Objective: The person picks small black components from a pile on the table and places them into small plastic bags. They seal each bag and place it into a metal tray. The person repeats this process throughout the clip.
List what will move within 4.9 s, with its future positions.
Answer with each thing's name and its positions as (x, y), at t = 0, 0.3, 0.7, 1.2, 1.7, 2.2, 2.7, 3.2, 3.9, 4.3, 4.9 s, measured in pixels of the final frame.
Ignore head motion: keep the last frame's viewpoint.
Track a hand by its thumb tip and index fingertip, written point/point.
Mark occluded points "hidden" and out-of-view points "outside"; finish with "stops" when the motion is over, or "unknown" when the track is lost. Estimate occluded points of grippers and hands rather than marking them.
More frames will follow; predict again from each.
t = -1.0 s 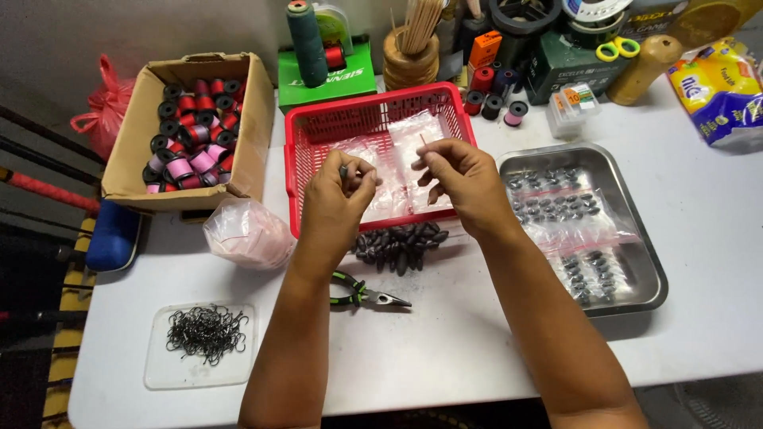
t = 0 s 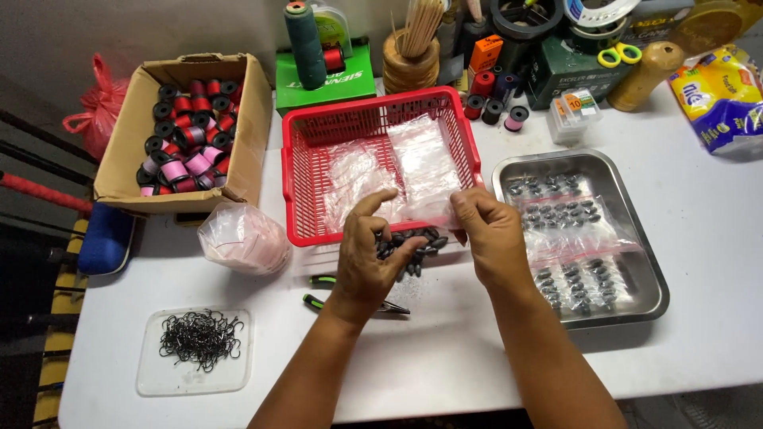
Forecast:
small clear zip bag with red strip: (434, 211) (421, 206) (417, 199) (406, 203) (416, 219) (459, 201) (475, 181) (363, 174) hidden hidden hidden
small black oval sinker: (353, 215) (356, 225) (360, 224) (359, 228) (374, 233) (374, 214) hidden hidden hidden (404, 199) (405, 192)
left hand: (425, 238)/(387, 240) (387, 216)/(364, 237) (394, 216)/(372, 231) (402, 225)/(373, 240) (415, 239)/(390, 246) (382, 216)/(385, 205) (360, 204)/(357, 198) (356, 173)/(356, 169) (378, 156)/(379, 154) (415, 206)/(410, 191) (410, 199)/(404, 184)
right hand: (454, 195)/(456, 226) (491, 185)/(465, 224) (455, 209)/(463, 202) (459, 200)/(452, 198) (439, 219)/(434, 216) (458, 207)/(437, 211) (476, 202)/(454, 185) (379, 187)/(369, 178) (576, 165)/(556, 165) (470, 212)/(473, 210) (513, 180)/(509, 169)

